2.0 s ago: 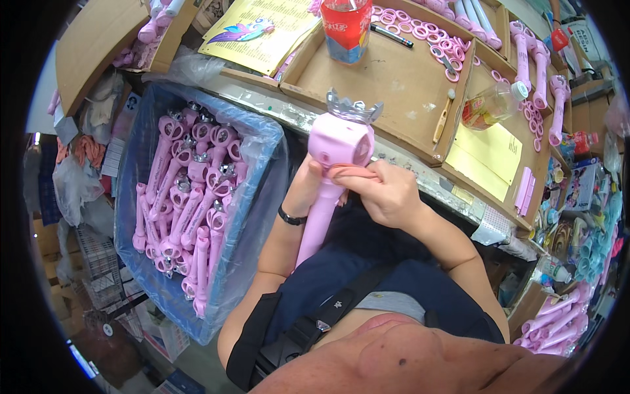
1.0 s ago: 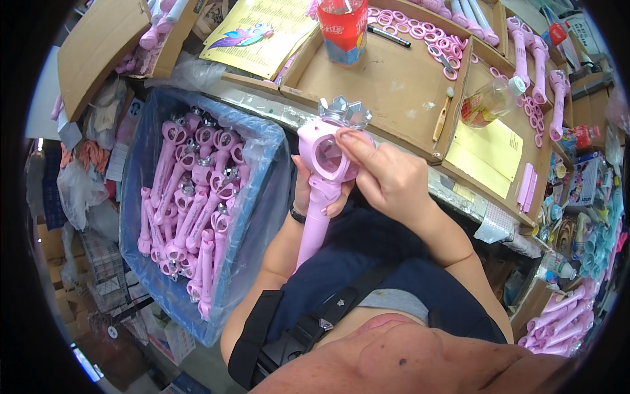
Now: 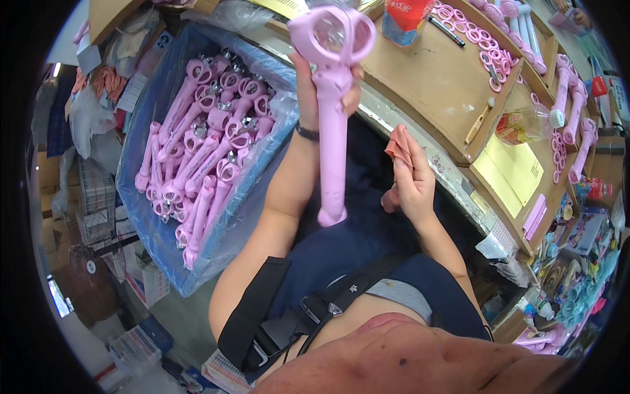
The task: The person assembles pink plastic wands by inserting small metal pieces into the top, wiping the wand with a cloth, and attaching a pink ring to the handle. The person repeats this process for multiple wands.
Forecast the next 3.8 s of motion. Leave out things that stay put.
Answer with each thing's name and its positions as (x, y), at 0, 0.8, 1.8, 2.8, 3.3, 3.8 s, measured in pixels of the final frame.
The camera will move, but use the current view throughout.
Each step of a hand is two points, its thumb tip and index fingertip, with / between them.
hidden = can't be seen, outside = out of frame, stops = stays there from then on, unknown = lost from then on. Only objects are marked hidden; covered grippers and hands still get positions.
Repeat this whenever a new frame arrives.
pink wand with silver crown: (333, 108) (337, 106) (362, 130) (338, 115) (343, 115) (353, 119)
salmon wiping cloth: (398, 150) (381, 183) (370, 120) (389, 227) (415, 116) (366, 183)
left hand: (281, 59)/(351, 61) (275, 51)/(332, 42) (330, 66)/(392, 66) (286, 69)/(344, 55) (302, 73)/(349, 76) (315, 74)/(369, 77)
right hand: (395, 162)/(400, 130) (363, 218)/(379, 164) (391, 139)/(368, 125) (384, 214)/(373, 174) (417, 123)/(408, 109) (385, 192)/(362, 184)

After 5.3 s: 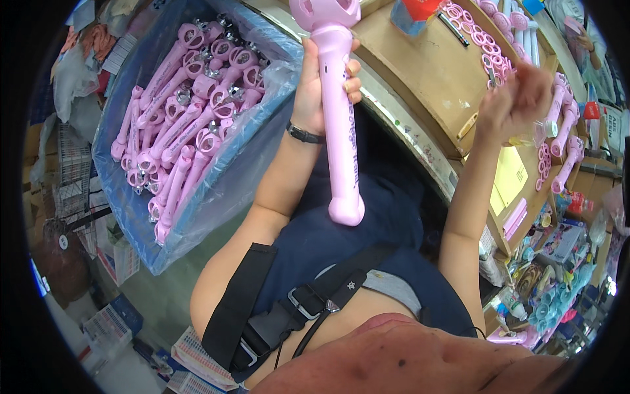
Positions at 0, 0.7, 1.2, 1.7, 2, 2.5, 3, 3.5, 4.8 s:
pink wand with silver crown: (337, 98) (314, 83) (309, 35) (269, 37) (299, 31) (334, 41) (304, 41) (302, 49) (303, 50)
salmon wiping cloth: (512, 98) (465, 78) (465, 78) (458, 68) (445, 99) (408, 120) (389, 165) (384, 161) (405, 155)
left hand: (296, 41)/(356, 43) (265, 36)/(315, 35) (367, 92)/(345, 61) (332, 87)/(312, 60) (357, 85)/(336, 49) (378, 91)/(362, 54) (358, 80)/(342, 71) (352, 78)/(339, 69) (338, 79)/(324, 50)
right hand: (506, 74)/(527, 52) (407, 145)/(405, 134) (375, 149)/(374, 120) (466, 47)/(461, 41) (473, 99)/(451, 86) (427, 104)/(417, 95) (391, 140)/(389, 131) (378, 147)/(377, 139) (405, 141)/(407, 141)

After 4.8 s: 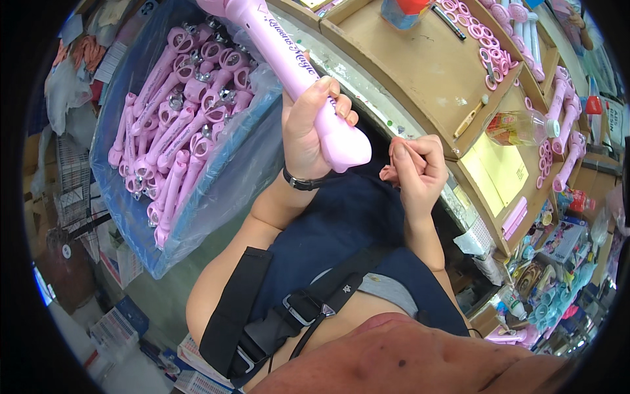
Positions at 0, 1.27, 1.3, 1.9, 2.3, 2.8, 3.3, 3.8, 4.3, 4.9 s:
pink wand with silver crown: (282, 55) (280, 55) (281, 55) (273, 58) (288, 55) (271, 61) (299, 55) (307, 55) (306, 49) (300, 58)
salmon wiping cloth: (396, 161) (363, 168) (364, 166) (372, 160) (367, 168) (368, 173) (371, 180) (373, 181) (377, 184) (395, 179)
left hand: (320, 84)/(307, 52) (344, 83)/(319, 67) (347, 84)/(319, 65) (348, 91)/(323, 79) (347, 89)/(328, 79) (340, 97)/(309, 64) (343, 94)/(321, 54) (352, 98)/(339, 76) (351, 103)/(334, 57) (340, 93)/(329, 58)
right hand: (396, 145)/(398, 145) (355, 148)/(364, 143) (347, 153)/(355, 150) (384, 128)/(389, 128) (379, 149)/(389, 145) (388, 131)/(387, 133) (379, 143)/(373, 134) (378, 141)/(374, 134) (378, 154)/(377, 144) (420, 147)/(410, 143)

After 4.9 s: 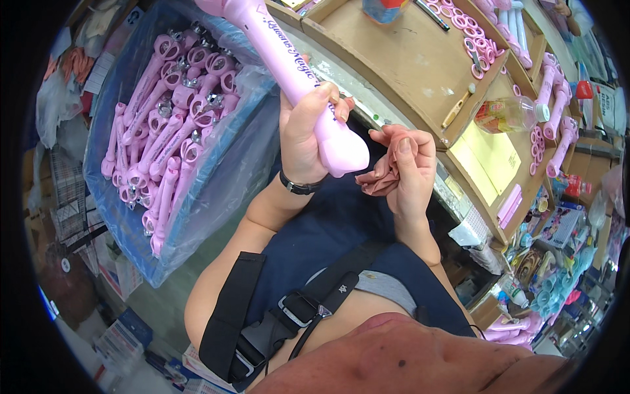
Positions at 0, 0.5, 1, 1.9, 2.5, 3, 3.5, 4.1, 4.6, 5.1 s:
pink wand with silver crown: (281, 57) (274, 57) (264, 61) (255, 56) (270, 75) (314, 69) (369, 91) (351, 97) (355, 106) (363, 108)
salmon wiping cloth: (384, 172) (362, 150) (370, 147) (443, 41) stops
left hand: (321, 88)/(310, 56) (339, 86)/(316, 72) (328, 81)/(306, 68) (266, 73)/(266, 40) (266, 69)/(285, 42) (350, 102)/(338, 69) (375, 105)/(378, 95) (332, 86)/(359, 48) (351, 84)/(351, 51) (344, 45)/(328, 21)
right hand: (406, 138)/(396, 135) (347, 145)/(363, 135) (368, 144)/(369, 133) (357, 138)/(374, 112) (343, 181)/(354, 122) (342, 161)/(351, 128) (344, 180)/(354, 160) (341, 187)/(348, 166) (343, 197)/(344, 173) (375, 196)/(358, 186)

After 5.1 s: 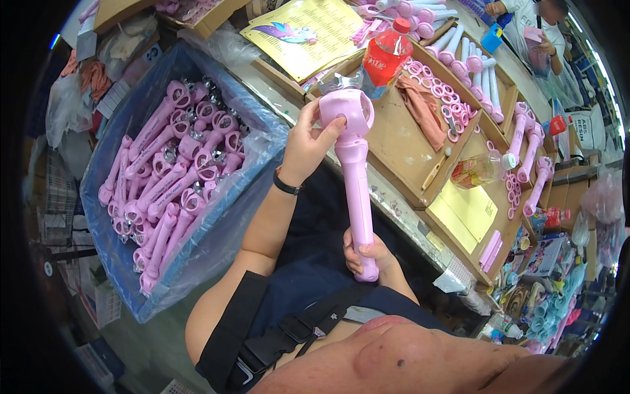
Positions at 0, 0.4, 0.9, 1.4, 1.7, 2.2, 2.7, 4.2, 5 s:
pink wand with silver crown: (354, 175) (371, 179) (355, 171) (354, 173) (332, 194) (331, 197) (344, 174) (336, 172) (324, 167)
left hand: (341, 122)/(328, 99) (345, 124)/(348, 103) (339, 122)/(325, 102) (320, 122)/(300, 98) (276, 157)/(344, 135) (279, 158)/(327, 133) (268, 165)/(302, 126) (283, 173)/(306, 133) (273, 173)/(296, 125)
right hand: (364, 250)/(348, 243) (383, 253)/(355, 237) (353, 234)/(372, 211) (343, 246)/(357, 217) (392, 239)/(389, 228) (490, 203)/(488, 197) (523, 235)/(524, 231) (397, 188)/(401, 187) (398, 191)/(425, 173)

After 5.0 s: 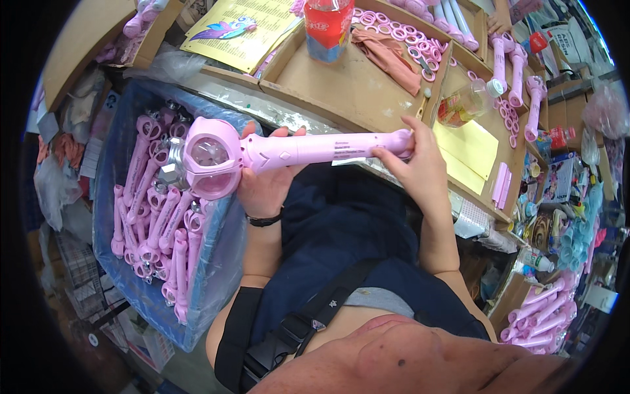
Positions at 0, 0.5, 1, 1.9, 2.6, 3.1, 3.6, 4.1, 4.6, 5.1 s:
pink wand with silver crown: (293, 151) (289, 79) (294, 105) (532, 48) (506, 51) stops
clear tea bottle with white cap: (468, 103) (468, 103) (468, 103) (468, 103) (470, 103) (512, 104) stops
folded yellow printed sheet: (467, 154) (467, 154) (467, 154) (467, 154) (467, 154) (459, 147) (456, 144) (464, 176) (440, 200) (458, 195)
left hand: (241, 176)/(252, 119) (288, 119)/(294, 85) (310, 101)/(370, 133) (387, 203)/(390, 184) (436, 170)/(441, 157) (433, 141)/(448, 128) (439, 150)/(456, 127) (436, 129)/(437, 114) (419, 173)/(420, 143) (420, 178)/(433, 158)
right hand: (380, 151)/(405, 123) (332, 167)/(347, 142) (338, 223)/(324, 203) (522, 82)/(509, 84) (463, 107)/(474, 77) (488, 100)/(514, 99) (492, 140)/(488, 137) (501, 200)/(508, 180) (463, 235)/(467, 209) (482, 222)/(502, 194)

